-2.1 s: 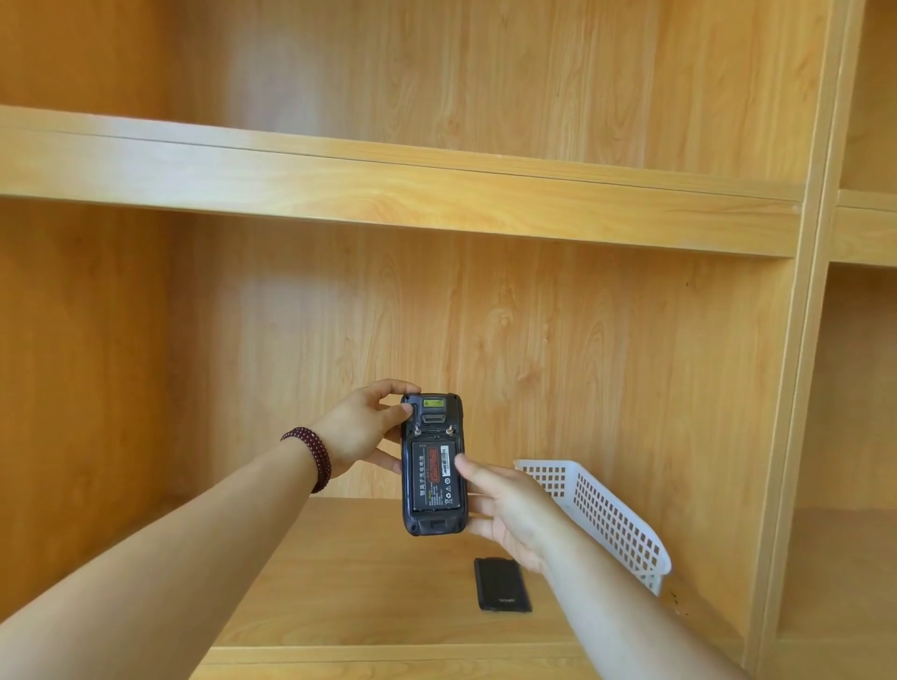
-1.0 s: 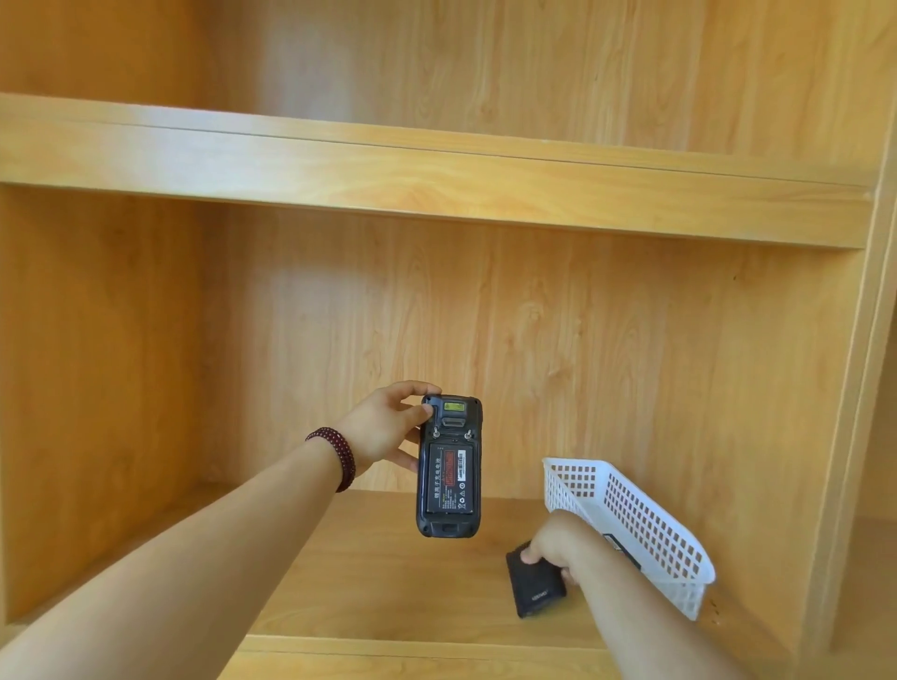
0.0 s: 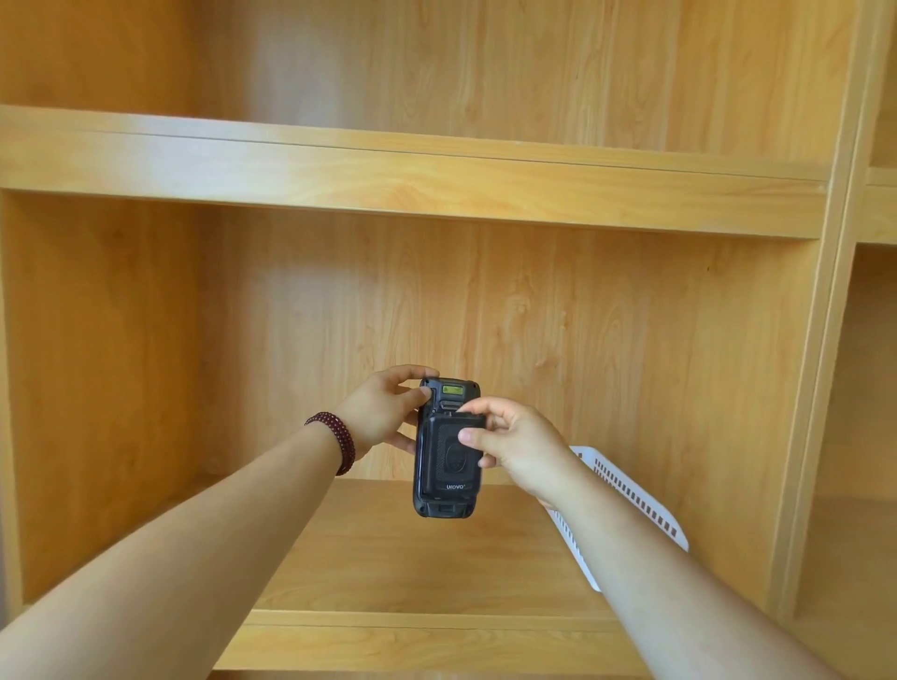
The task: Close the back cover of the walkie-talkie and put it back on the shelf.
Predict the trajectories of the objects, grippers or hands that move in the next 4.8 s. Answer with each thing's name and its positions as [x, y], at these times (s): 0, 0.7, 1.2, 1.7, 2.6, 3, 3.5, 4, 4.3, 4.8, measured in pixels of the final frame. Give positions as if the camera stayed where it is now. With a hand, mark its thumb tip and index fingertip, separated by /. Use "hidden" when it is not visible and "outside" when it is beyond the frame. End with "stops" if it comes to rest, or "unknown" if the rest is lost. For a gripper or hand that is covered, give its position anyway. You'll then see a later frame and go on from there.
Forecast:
black walkie-talkie: [447, 447] [455, 443] [458, 444] [462, 443] [462, 426] [470, 418] [468, 423] [465, 428] stops
black back cover: [454, 453] [462, 454] [463, 459] [465, 459] [462, 440] [469, 433] [469, 437] stops
left hand: [428, 388]/[441, 379] [436, 383]/[448, 373] [439, 383]/[452, 373] [443, 384]/[458, 372] [453, 410]/[455, 352] [456, 437]/[453, 378] [455, 401]/[457, 343] [453, 417]/[460, 357] stops
right hand: [458, 431]/[452, 414] [466, 435]/[461, 416] [466, 438]/[463, 410] [463, 446]/[499, 410] [477, 405]/[465, 413] [481, 426]/[468, 412] [479, 429]/[467, 412] [489, 416]/[482, 396] [479, 420]/[484, 397] [478, 421]/[489, 407]

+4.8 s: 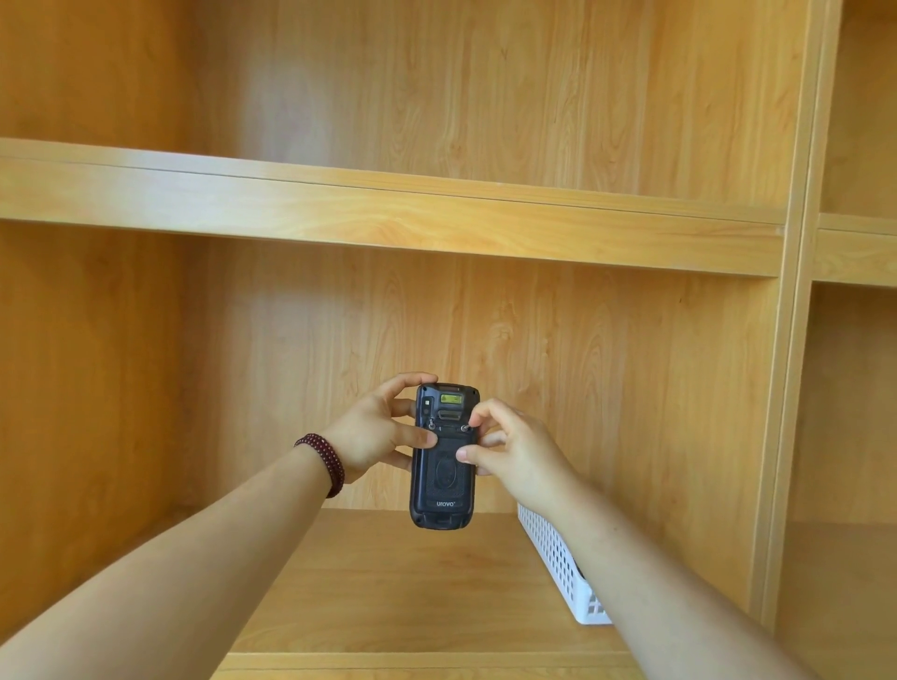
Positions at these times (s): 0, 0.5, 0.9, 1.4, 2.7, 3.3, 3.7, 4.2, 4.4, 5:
left hand: [433, 443]/[439, 386] [437, 439]/[442, 383] [438, 436]/[442, 379] [438, 437]/[442, 380] [434, 416]/[450, 386] [433, 417]/[449, 390] [433, 419]/[446, 380] [441, 430]/[436, 413] [437, 425]/[432, 417] [437, 426]/[433, 410]
right hand: [461, 451]/[471, 437] [463, 446]/[470, 427] [462, 444]/[470, 427] [464, 445]/[469, 428] [451, 460]/[448, 442] [451, 463]/[446, 446] [448, 464]/[443, 446] [451, 452]/[446, 435] stops

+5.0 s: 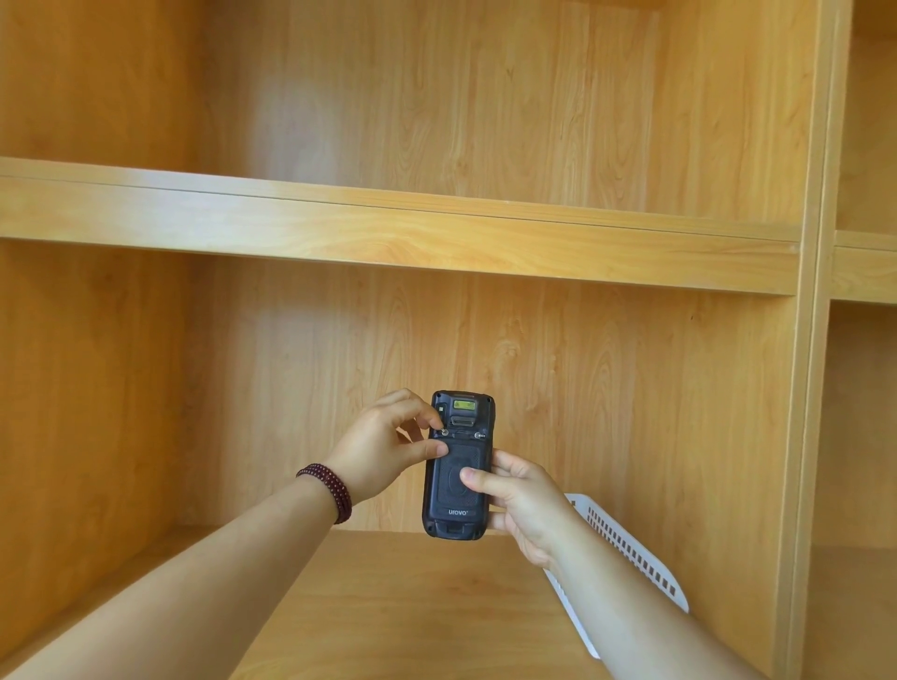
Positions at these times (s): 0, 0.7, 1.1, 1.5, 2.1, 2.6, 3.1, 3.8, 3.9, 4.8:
left hand: [445, 448]/[441, 431] [440, 446]/[430, 434] [444, 447]/[431, 445] [449, 451]/[440, 439] [449, 443]/[440, 433] [443, 439]/[428, 431] [440, 440]/[436, 436] [446, 453]/[441, 430] [449, 463]/[442, 425] [442, 448]/[434, 450]
right hand: [460, 475]/[454, 457] [454, 477]/[449, 457] [458, 480]/[452, 460] [464, 483]/[458, 462] [465, 474]/[459, 453] [459, 474]/[452, 454] [463, 448]/[450, 450] [459, 458]/[451, 446] stops

